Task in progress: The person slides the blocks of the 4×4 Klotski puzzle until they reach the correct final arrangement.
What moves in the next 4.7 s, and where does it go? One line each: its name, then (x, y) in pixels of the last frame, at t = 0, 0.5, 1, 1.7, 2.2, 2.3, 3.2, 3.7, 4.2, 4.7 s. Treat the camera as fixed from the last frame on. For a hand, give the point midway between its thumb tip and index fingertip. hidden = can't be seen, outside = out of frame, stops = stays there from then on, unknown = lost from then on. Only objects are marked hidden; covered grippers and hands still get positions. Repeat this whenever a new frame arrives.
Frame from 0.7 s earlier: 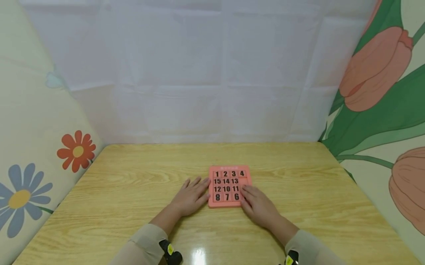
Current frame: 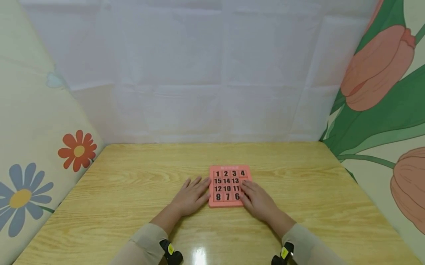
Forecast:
pink number 6 tile: (237, 197) (237, 197) (237, 197) (237, 197) (237, 197) (237, 197) (237, 197) (237, 196) (239, 196) (246, 195)
right hand: (226, 189) (225, 187) (225, 186) (230, 201) (229, 197) (228, 196) (226, 195) (218, 202) (221, 202) (228, 201)

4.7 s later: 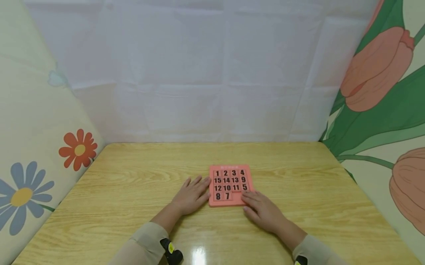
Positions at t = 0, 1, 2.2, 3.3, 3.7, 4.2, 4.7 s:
pink number 7 tile: (227, 197) (228, 196) (237, 195) hidden hidden hidden hidden
pink number 8 tile: (218, 197) (218, 197) (218, 197) (222, 196) (227, 196) (227, 196) hidden
right hand: (228, 201) (211, 202) (220, 200) (207, 202) (211, 201) (212, 200) (205, 193)

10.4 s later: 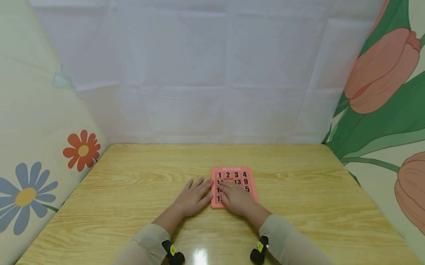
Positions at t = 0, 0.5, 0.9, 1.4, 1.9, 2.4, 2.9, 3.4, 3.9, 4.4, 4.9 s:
right hand: (205, 187) (213, 187) (218, 188) (213, 189) (209, 189) (219, 187) (227, 186) (222, 187) (219, 187) (228, 190) (229, 194)

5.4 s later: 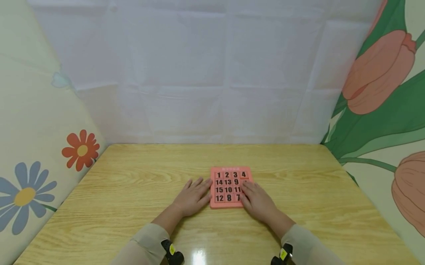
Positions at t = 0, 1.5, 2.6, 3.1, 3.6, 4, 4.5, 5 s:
pink number 7 tile: (238, 198) (238, 198) (238, 198) (238, 198) (238, 198) (242, 197) (247, 197) (247, 197)
right hand: (226, 189) (231, 203) (228, 196) (226, 197) (219, 203) (223, 203) (229, 202) (219, 203)

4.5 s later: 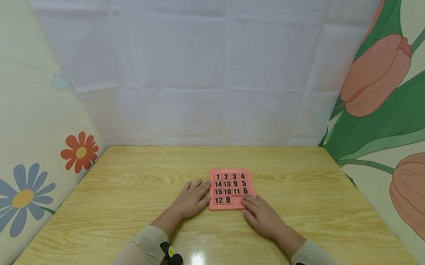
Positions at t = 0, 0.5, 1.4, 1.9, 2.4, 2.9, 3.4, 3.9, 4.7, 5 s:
pink number 8 tile: (228, 199) (228, 199) (231, 200) (237, 200) stops
pink number 12 tile: (218, 200) (218, 200) (218, 200) (218, 200) (219, 201) (220, 200) (226, 200) (228, 200) hidden hidden
right hand: (228, 204) (218, 205) (213, 206) (218, 206) (204, 206) (202, 207) (209, 206) (211, 205) (203, 196) (203, 200)

